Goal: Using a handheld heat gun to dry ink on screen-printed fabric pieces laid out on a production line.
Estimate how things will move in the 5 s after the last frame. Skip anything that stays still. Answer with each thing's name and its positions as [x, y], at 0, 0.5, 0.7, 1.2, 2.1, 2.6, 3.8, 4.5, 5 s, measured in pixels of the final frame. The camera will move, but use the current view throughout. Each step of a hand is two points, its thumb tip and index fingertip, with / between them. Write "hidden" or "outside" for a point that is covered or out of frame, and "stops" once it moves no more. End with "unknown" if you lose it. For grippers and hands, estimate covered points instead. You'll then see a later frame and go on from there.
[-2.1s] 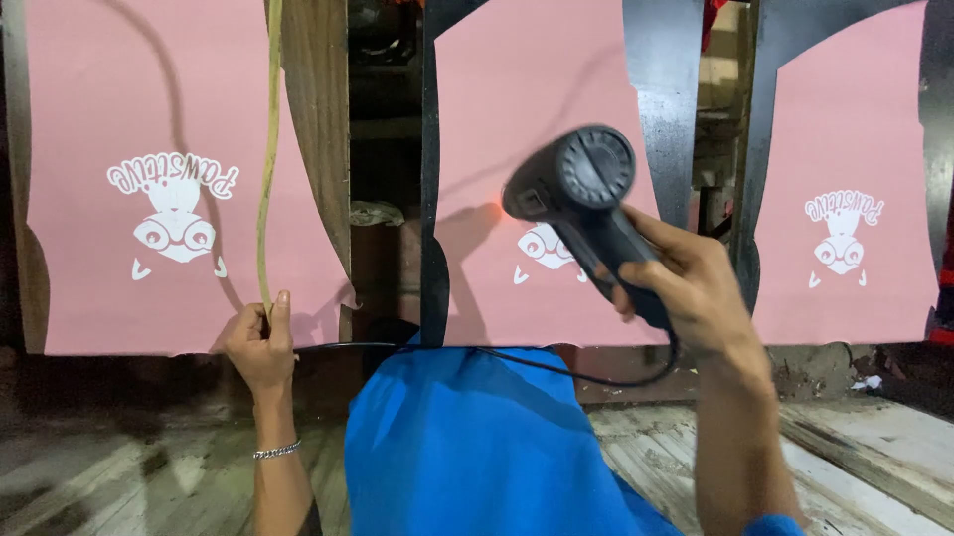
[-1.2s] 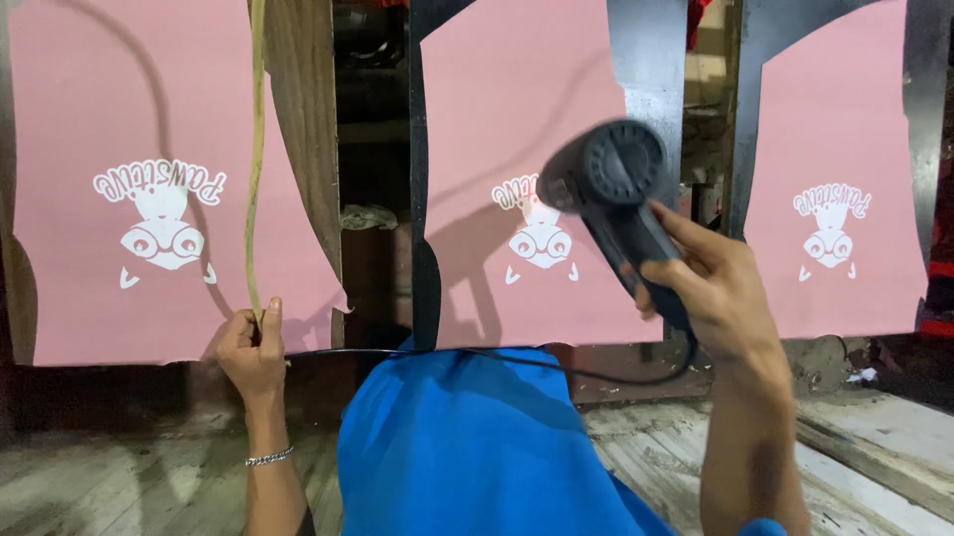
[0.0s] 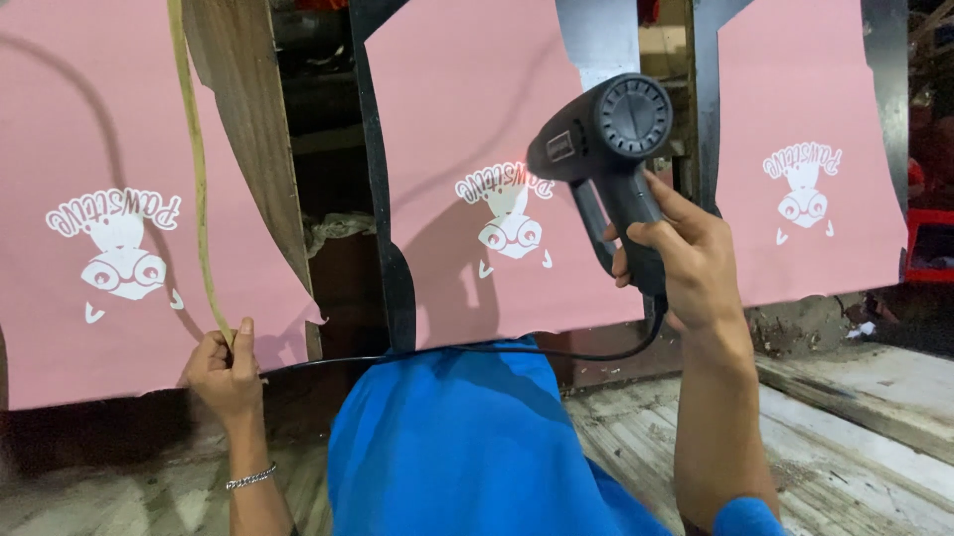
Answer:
black heat gun: [611, 153] [627, 190] [636, 171] [645, 208] [633, 196] [585, 206] [594, 253] [583, 282] [562, 259]
yellow power cable: [200, 167] [193, 166] [192, 167] [191, 167] [193, 180] [194, 188] [201, 200] [202, 204] [205, 210]
right hand: [634, 226]/[630, 172] [656, 260]/[653, 202] [655, 240]/[660, 186] [672, 281]/[668, 224] [659, 268]/[653, 199] [621, 283]/[618, 209] [636, 327]/[634, 257] [631, 357]/[629, 285] [604, 336]/[594, 265]

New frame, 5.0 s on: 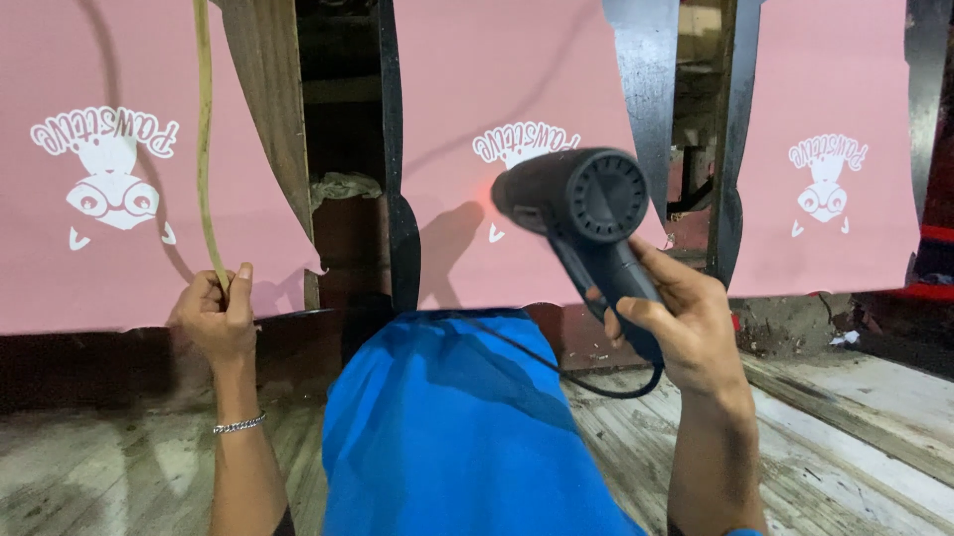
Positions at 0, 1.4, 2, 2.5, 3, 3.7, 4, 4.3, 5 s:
black heat gun: [584, 220] [641, 232] [667, 290] [672, 280] [688, 292] [609, 287] [579, 274] [576, 264] [596, 261]
yellow power cable: [204, 141] [183, 123] [177, 124] [173, 124] [171, 121] [180, 130] [189, 145] [202, 157] [207, 162]
right hand: [621, 302]/[616, 229] [663, 312]/[675, 235] [696, 377]/[691, 301] [695, 368]/[698, 285] [715, 384]/[719, 301] [657, 377]/[647, 293] [626, 361]/[609, 278] [623, 350]/[614, 263] [643, 345]/[635, 259]

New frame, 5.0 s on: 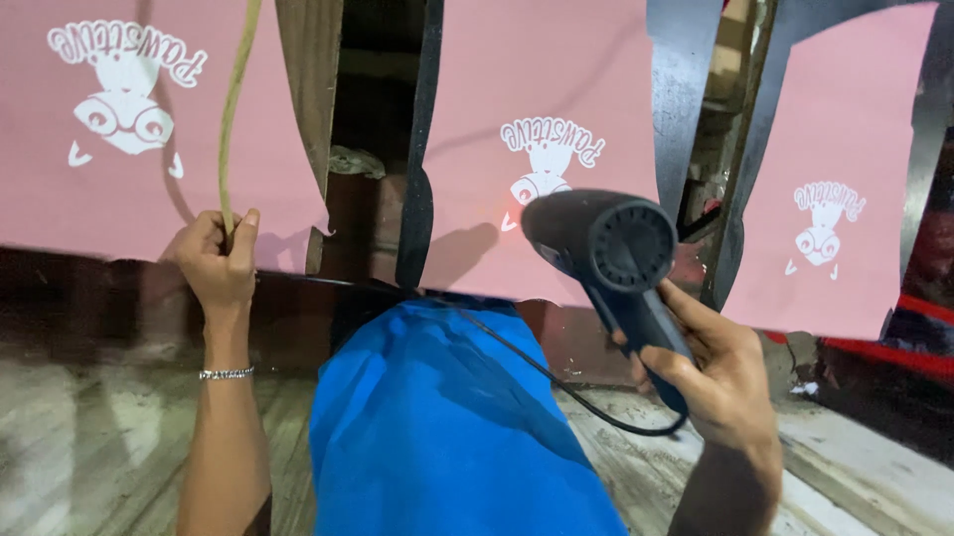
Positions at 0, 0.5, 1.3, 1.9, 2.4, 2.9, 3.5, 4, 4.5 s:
black heat gun: [611, 265] [658, 232] [524, 139] [491, 107] [501, 128] [484, 84] [516, 112] [548, 103] [564, 114]
yellow power cable: [231, 107] [266, 63] outside outside outside outside stops
left hand: [253, 213]/[243, 246] [241, 218]/[246, 249] [114, 201]/[137, 231] [117, 176]/[139, 208] stops
right hand: [646, 352]/[649, 270] [695, 341]/[666, 290] [558, 229]/[559, 148] [515, 205]/[525, 121] [525, 229]/[530, 140] [503, 186]/[512, 104] [533, 206]/[545, 126] [553, 208]/[572, 124] [574, 210]/[590, 136]

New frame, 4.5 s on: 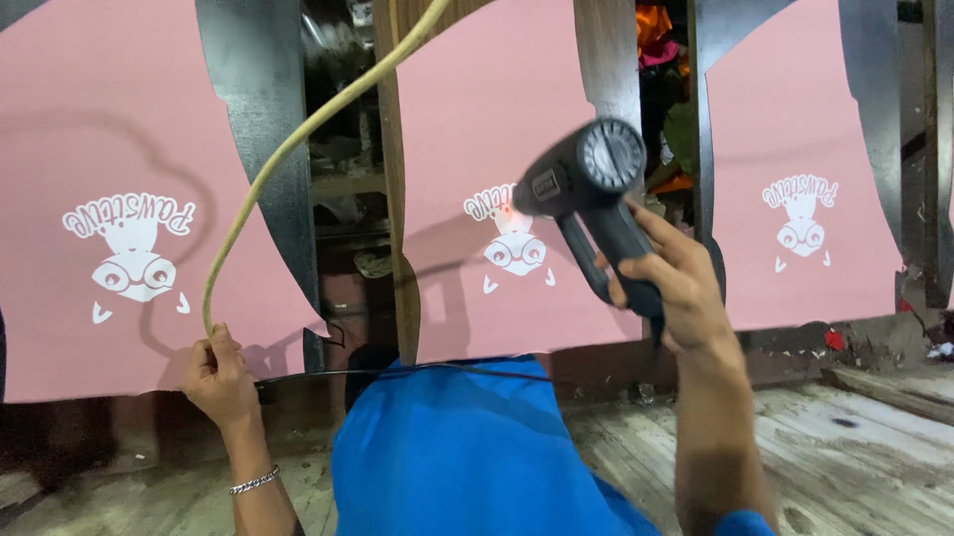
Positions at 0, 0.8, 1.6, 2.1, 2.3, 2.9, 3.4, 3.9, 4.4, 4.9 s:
black heat gun: [590, 188] [633, 197] [646, 233] [576, 223] [584, 229] [603, 250] [600, 270] [579, 269] [584, 282] [552, 289]
yellow power cable: [291, 143] [270, 141] [271, 145] [268, 155] [269, 159] [261, 172] [261, 178] stops
right hand: [625, 265]/[618, 198] [658, 272]/[652, 202] [682, 311]/[668, 239] [608, 298]/[606, 225] [620, 306]/[613, 235] [635, 328]/[624, 255] [638, 351]/[625, 277] [623, 348]/[603, 273] [626, 369]/[620, 283] [604, 370]/[589, 290]

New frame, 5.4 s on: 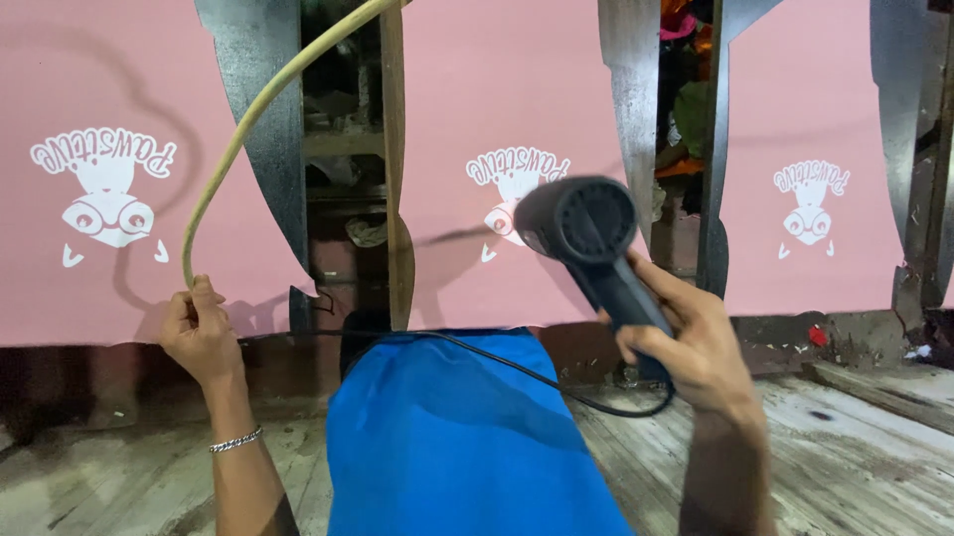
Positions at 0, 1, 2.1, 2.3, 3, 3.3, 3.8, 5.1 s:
black heat gun: [586, 246] [631, 241] [653, 287] [649, 290] [607, 294] [566, 277] [556, 304] [640, 227]
yellow power cable: [249, 119] [236, 123] [234, 120] [231, 122] [234, 127] [235, 130] [243, 136] [331, 68]
right hand: [622, 335]/[626, 248] [651, 331]/[657, 252] [677, 380]/[674, 298] [675, 381]/[669, 305] [635, 391]/[633, 302] [604, 371]/[599, 282] [611, 389]/[592, 307] [668, 321]/[668, 237]

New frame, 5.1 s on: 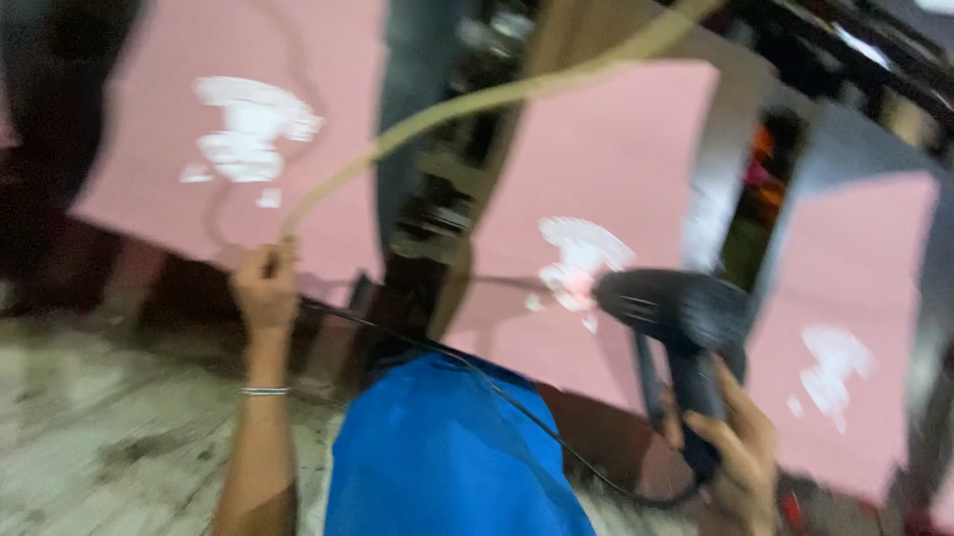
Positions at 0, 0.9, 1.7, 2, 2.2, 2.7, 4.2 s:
black heat gun: [689, 331] [587, 245] [554, 221] [556, 225] [573, 222] [556, 233] [629, 235]
yellow power cable: [470, 104] [411, 94] [355, 62] [377, 87] [368, 77] [369, 69] [381, 66]
left hand: [291, 242]/[294, 261] [166, 217]/[188, 231] [177, 191]/[195, 208] [174, 195]/[196, 215] [175, 196]/[196, 212] stops
right hand: [689, 423]/[710, 349] [607, 335]/[615, 251] [561, 309]/[581, 234] [565, 318]/[584, 239] [570, 309]/[603, 237] [560, 324]/[587, 251] [609, 316]/[653, 250]

